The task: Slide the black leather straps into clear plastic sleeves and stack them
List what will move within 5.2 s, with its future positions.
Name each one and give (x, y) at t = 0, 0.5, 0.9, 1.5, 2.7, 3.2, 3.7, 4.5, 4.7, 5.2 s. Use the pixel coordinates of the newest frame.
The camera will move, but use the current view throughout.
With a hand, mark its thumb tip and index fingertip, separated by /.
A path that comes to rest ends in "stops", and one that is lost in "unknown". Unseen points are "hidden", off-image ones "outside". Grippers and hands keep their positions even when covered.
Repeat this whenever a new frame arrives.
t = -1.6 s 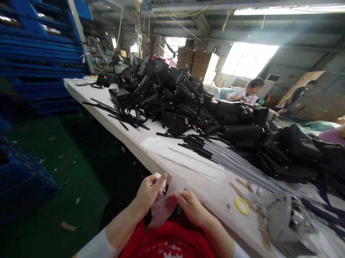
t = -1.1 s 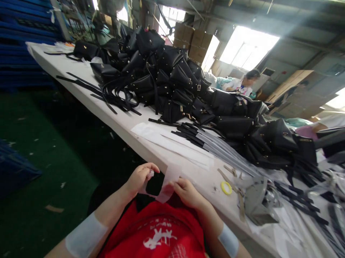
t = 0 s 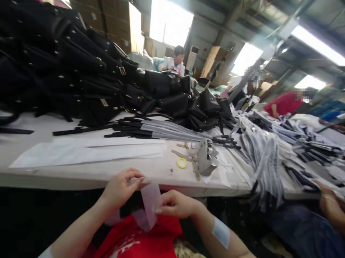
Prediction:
clear plastic sleeve: (149, 208) (183, 198) (185, 192) (158, 202) (49, 217) (48, 213) (48, 208) (113, 221) (107, 221) (87, 234)
black leather strap: hidden hidden hidden hidden hidden outside (64, 147) (155, 160) (157, 158) (153, 156)
left hand: (144, 178)/(144, 180) (184, 166)/(185, 165) (183, 166)/(186, 163) (156, 177)/(150, 181) (53, 221)/(52, 230) unknown
right hand: (157, 216)/(157, 219) (190, 203)/(185, 213) (190, 190)/(187, 201) (166, 195)/(165, 205) (60, 186)/(61, 189) outside (73, 118)/(83, 124) (126, 178)/(125, 185) (143, 158)/(142, 166) (136, 160)/(135, 171)

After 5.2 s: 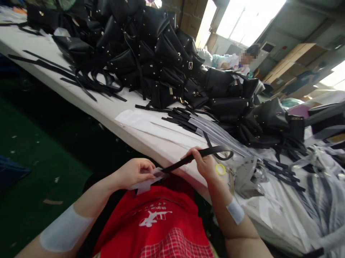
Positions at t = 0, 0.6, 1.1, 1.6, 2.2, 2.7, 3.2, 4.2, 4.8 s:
clear plastic sleeve: (147, 183) (149, 183) (130, 185) (125, 193) (140, 178) (151, 169) (147, 166) (140, 177) (142, 185)
black leather strap: (208, 151) (199, 154) (199, 161) (194, 153) (177, 162) (176, 157) (193, 157) (206, 154) (203, 156)
left hand: (155, 177)/(152, 181) (160, 165)/(157, 172) (135, 160)/(138, 172) (136, 167)/(134, 180) (145, 170)/(141, 165) (157, 170)/(157, 167) (152, 168)/(146, 175) (148, 172)/(146, 174) (151, 178)/(149, 180)
right hand: (193, 148)/(187, 156) (178, 163)/(169, 165) (185, 162)/(180, 169) (186, 149)/(180, 155) (162, 168)/(159, 171) (153, 172)/(151, 176) (176, 157)/(175, 159) (196, 148)/(195, 150) (192, 151)/(190, 153)

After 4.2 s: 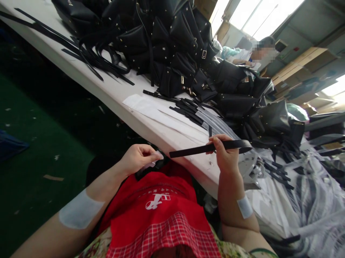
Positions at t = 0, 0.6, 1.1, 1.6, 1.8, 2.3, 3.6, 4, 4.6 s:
clear plastic sleeve: (154, 161) (157, 167) (162, 172) (161, 170) (158, 170) (172, 164) (217, 123) (243, 122) (237, 125)
black leather strap: (224, 145) (221, 147) (202, 147) (186, 139) (186, 136) (203, 123) (227, 122) (243, 122) (237, 125)
left hand: (163, 157)/(159, 158) (166, 162)/(162, 164) (171, 158)/(169, 163) (170, 148)/(170, 155) (171, 144)/(171, 152) (184, 133)/(183, 141) (167, 133)/(165, 131) (201, 114)/(204, 109) (202, 134)/(201, 137)
right hand: (215, 138)/(211, 140) (211, 140)/(207, 143) (184, 145)/(180, 148) unknown

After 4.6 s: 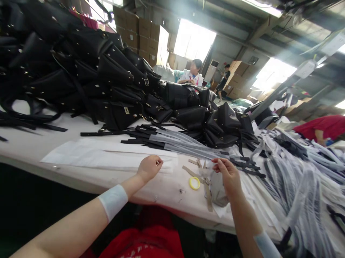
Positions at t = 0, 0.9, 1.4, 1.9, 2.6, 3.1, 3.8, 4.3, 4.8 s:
clear plastic sleeve: (116, 161) outside (30, 227) (34, 199) outside outside outside outside outside
black leather strap: hidden hidden hidden (36, 133) (110, 169) (121, 180) (132, 166) (120, 186) (104, 199)
left hand: (161, 163)/(162, 165) (30, 211)/(27, 223) unknown
right hand: (217, 161)/(213, 162) (81, 228)/(78, 233) unknown

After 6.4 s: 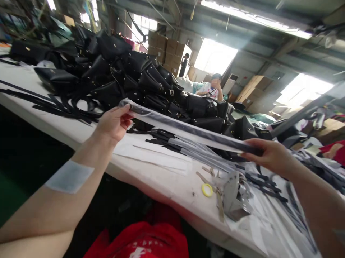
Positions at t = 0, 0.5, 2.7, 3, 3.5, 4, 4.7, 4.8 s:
clear plastic sleeve: (186, 129) (201, 148) hidden hidden hidden hidden hidden hidden
black leather strap: (186, 129) (201, 148) hidden hidden hidden hidden hidden hidden
clear plastic sleeve: hidden (143, 154) hidden (103, 211) (111, 210) (120, 218) (122, 211) (125, 207)
black leather strap: hidden hidden (123, 140) (139, 145) (156, 160) (153, 160) (158, 168) (156, 169)
left hand: (128, 104)/(127, 109) (178, 168)/(180, 169) (120, 197)/(114, 201) (105, 201)/(105, 204) (119, 205)/(116, 205) (128, 207)/(130, 206) (134, 192)/(141, 192) (135, 191)/(141, 191)
right hand: (238, 154)/(238, 147) (208, 164)/(207, 159) (126, 179)/(119, 184) (127, 176)/(122, 179) (150, 176)/(146, 174) (149, 175)/(144, 168) (170, 156)/(169, 152) (168, 157)/(167, 153)

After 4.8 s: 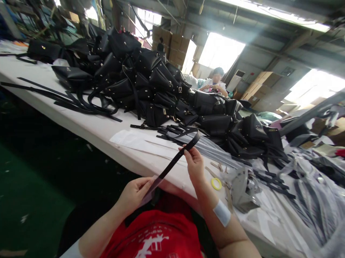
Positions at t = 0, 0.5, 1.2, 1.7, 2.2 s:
clear plastic sleeve: (148, 193) (147, 206) (156, 180) (151, 180) (200, 135)
black leather strap: (174, 162) (179, 169) (173, 150) (171, 152) (204, 135)
left hand: (156, 180)/(160, 181) (163, 184)/(165, 191) (169, 151)/(171, 160) (177, 140)/(175, 145) (166, 142)/(165, 139)
right hand: (184, 151)/(183, 148) (193, 133)/(186, 135) (189, 122)/(173, 128) (176, 136)/(165, 138) (264, 122)/(258, 124)

